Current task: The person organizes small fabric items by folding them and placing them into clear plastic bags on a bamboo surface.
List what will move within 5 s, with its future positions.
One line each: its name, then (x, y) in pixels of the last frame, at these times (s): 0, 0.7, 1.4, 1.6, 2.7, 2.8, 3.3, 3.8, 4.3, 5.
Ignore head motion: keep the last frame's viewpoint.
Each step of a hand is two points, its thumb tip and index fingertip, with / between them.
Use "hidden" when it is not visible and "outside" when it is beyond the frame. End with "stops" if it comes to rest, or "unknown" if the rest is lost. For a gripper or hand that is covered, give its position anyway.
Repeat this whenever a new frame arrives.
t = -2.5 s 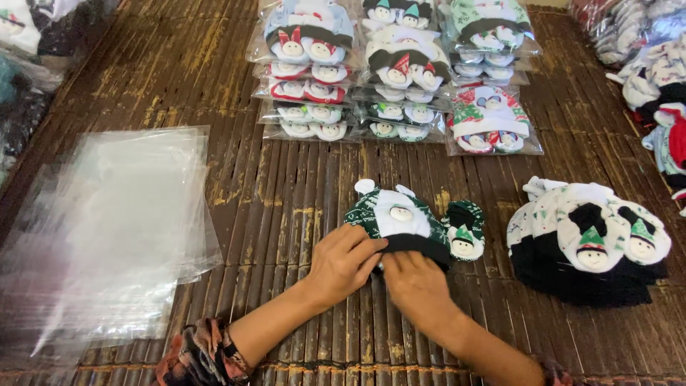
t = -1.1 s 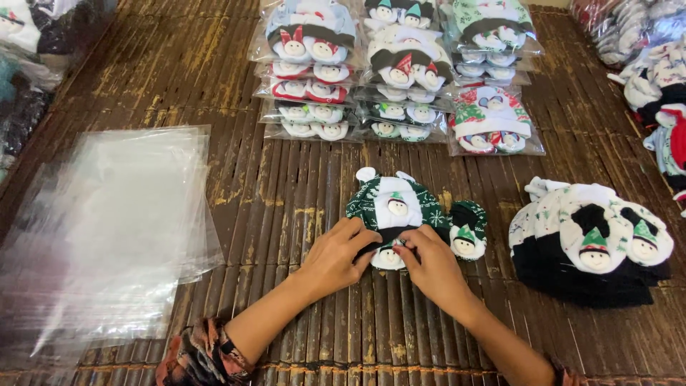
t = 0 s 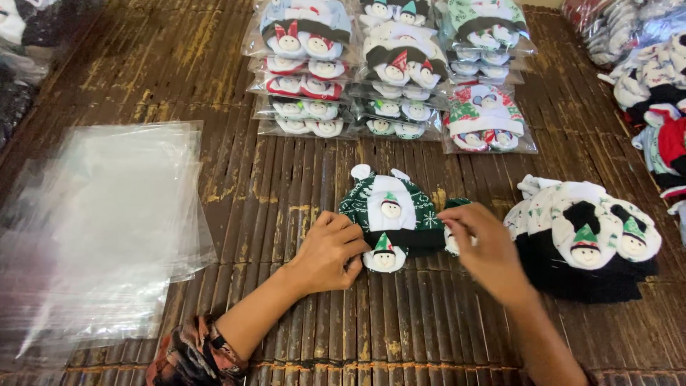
green snowman bootie: (454, 227) (456, 224) (413, 271) (411, 264) stops
left hand: (359, 251)/(361, 252) (396, 258)/(411, 238) (409, 230)/(414, 225) (417, 233)/(422, 227) (403, 255)/(417, 235) (402, 255)/(418, 237) (389, 247)/(402, 239) (360, 260)/(364, 246) (352, 255)/(361, 249) (373, 260)/(383, 250)
right hand: (452, 221)/(439, 217) (455, 249)/(449, 228) (415, 301)/(402, 275) (412, 281)/(399, 257) (424, 259)/(426, 254) (425, 261)/(427, 256) (433, 249)/(435, 241) (391, 251)/(392, 245) (388, 261)/(385, 258) (432, 231)/(427, 223)

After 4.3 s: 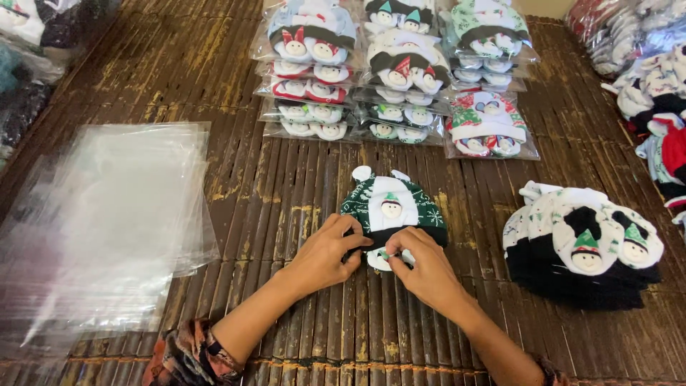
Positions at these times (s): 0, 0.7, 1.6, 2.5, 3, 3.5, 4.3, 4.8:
clear plastic bag: hidden hidden hidden hidden (128, 214) (264, 184) (393, 198) (395, 197)
left hand: (357, 252)/(365, 246) (378, 256)/(388, 246) (368, 250)/(374, 240) (293, 206)/(299, 190) (135, 220)/(123, 213) (258, 173)/(259, 179) (394, 245)/(391, 237) (378, 229)/(385, 230)
right hand: (392, 259)/(390, 255) (436, 230)/(431, 222) (439, 227)/(439, 225) (430, 232)/(430, 230) (429, 231)/(429, 226) (416, 238)/(411, 221) (434, 212)/(430, 226) (441, 208)/(435, 227)

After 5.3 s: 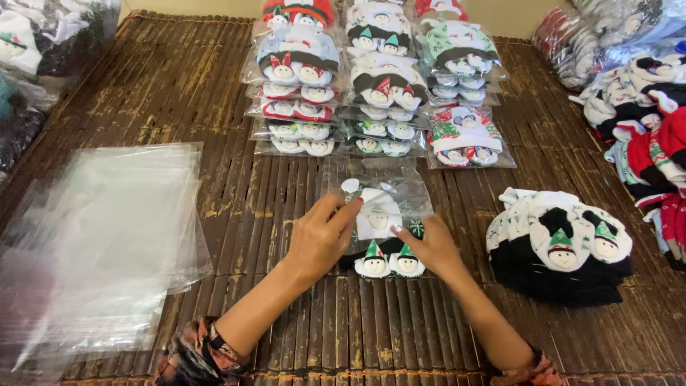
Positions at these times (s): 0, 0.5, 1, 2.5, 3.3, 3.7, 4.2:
green and white baby hat: (379, 222) (467, 277) (409, 284) (416, 267) (412, 267) (414, 268) (418, 276)
green snowman bootie: (373, 263) (461, 335) (417, 333) (408, 321) (407, 314) (409, 317) (423, 326)
green snowman bootie: (407, 262) (508, 327) (452, 319) hidden (437, 312) (446, 309) (454, 307)
clear plastic bag: (377, 204) (378, 204) (378, 209) (393, 211) (405, 210) (409, 214) (395, 216)
left hand: (350, 208)/(357, 206) (368, 240)/(379, 230) (379, 259)/(388, 248) (392, 246)/(401, 235) (400, 268)/(396, 230) (402, 272)/(408, 221) (399, 287)/(401, 256)
right hand: (395, 229)/(411, 216) (490, 278)/(512, 242) (437, 282)/(442, 263) (389, 278)/(393, 272) (421, 293)/(413, 268) (447, 280)/(468, 267) (445, 278)/(460, 242)

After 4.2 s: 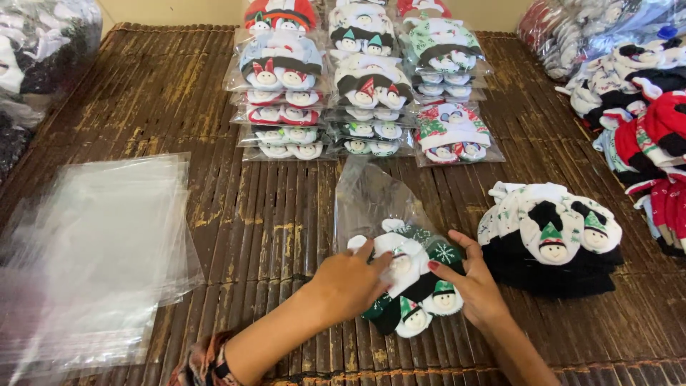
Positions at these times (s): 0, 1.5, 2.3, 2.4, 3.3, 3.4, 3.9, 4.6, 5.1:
green and white baby hat: (405, 270) (391, 255) (391, 250) (391, 249) (386, 247) (388, 244) (393, 238) (397, 242) (397, 242)
green snowman bootie: (413, 320) (396, 304) (397, 298) (397, 297) (416, 302) (416, 297) (413, 295) stops
green snowman bootie: (444, 299) (424, 284) (426, 271) (422, 268) (437, 266) (438, 265) (437, 258) (438, 269) (437, 275)
clear plastic bag: (382, 212) (352, 212) (347, 210) (346, 209) (350, 212) (353, 207) (380, 214) (384, 212) (385, 211)
left hand: (388, 282)/(389, 251) (404, 273)/(414, 235) (390, 257)/(400, 224) (389, 255)/(399, 224) (417, 284)/(420, 244) (414, 282)/(419, 241) (418, 287)/(422, 241) (397, 270)/(408, 235) (402, 269)/(407, 253)
right hand: (434, 271)/(448, 234) (426, 261)/(424, 238) (416, 263)/(409, 250) (404, 276)/(437, 255) (419, 272)/(418, 247) (423, 272)/(421, 251) (421, 261)/(411, 254) (441, 286)/(440, 282) (431, 301)/(435, 295)

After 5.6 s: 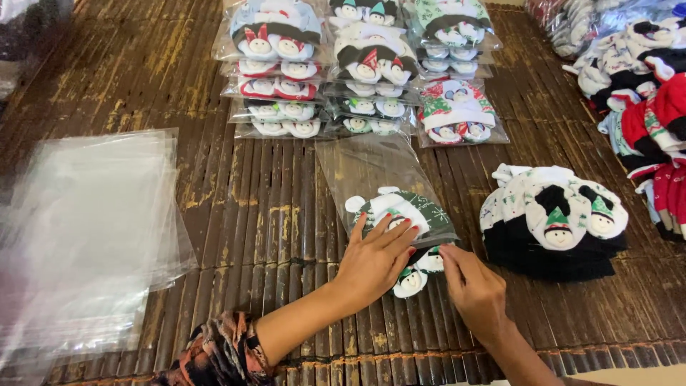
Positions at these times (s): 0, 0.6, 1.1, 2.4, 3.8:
green and white baby hat: (398, 225) (401, 224) (399, 225) (371, 208) (374, 205)
green snowman bootie: (409, 281) (407, 284) (403, 284) hidden (369, 243)
clear plastic bag: (384, 195) (385, 194) (385, 196) (364, 201) (380, 222)
left hand: (409, 254)/(413, 232) (408, 251)/(412, 228) (406, 253)/(416, 229) (404, 260)/(425, 232) (439, 292)/(447, 259)
right hand: (446, 257)/(449, 248) (417, 280)/(407, 269) (415, 279)/(408, 264) (377, 276)/(376, 239) (360, 246)/(367, 208)

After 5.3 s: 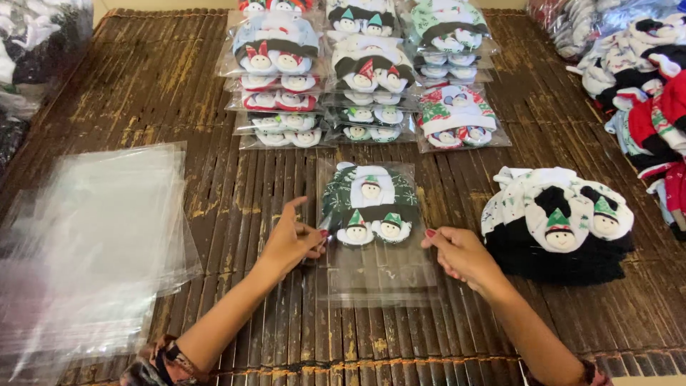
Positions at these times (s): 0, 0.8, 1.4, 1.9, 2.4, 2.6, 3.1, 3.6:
green and white baby hat: (370, 196) (370, 186) (367, 194) (365, 193) (360, 197) (359, 204) (450, 125) (453, 92)
green snowman bootie: (355, 231) (356, 204) (342, 224) (334, 218) (346, 227) (345, 233) (443, 159) (451, 123)
green snowman bootie: (391, 227) (396, 200) (377, 230) (369, 229) (380, 222) (380, 226) (479, 153) (476, 117)
clear plastic bag: (374, 225) (372, 196) (365, 205) (361, 202) (357, 205) (358, 211) (452, 133) (456, 101)
left hand: (324, 234)/(306, 201) (318, 217)/(311, 172) (305, 208)/(285, 198) (310, 197)/(289, 183) (320, 227)/(309, 205) (321, 234)/(316, 213) (412, 153)/(420, 150) (434, 131)/(434, 123)
right hand: (433, 232)/(427, 245) (436, 216)/(432, 219) (414, 215)/(425, 208) (404, 239)/(411, 232) (409, 217)/(420, 208) (400, 219)/(406, 203) (503, 158)/(494, 132) (494, 130)/(478, 108)

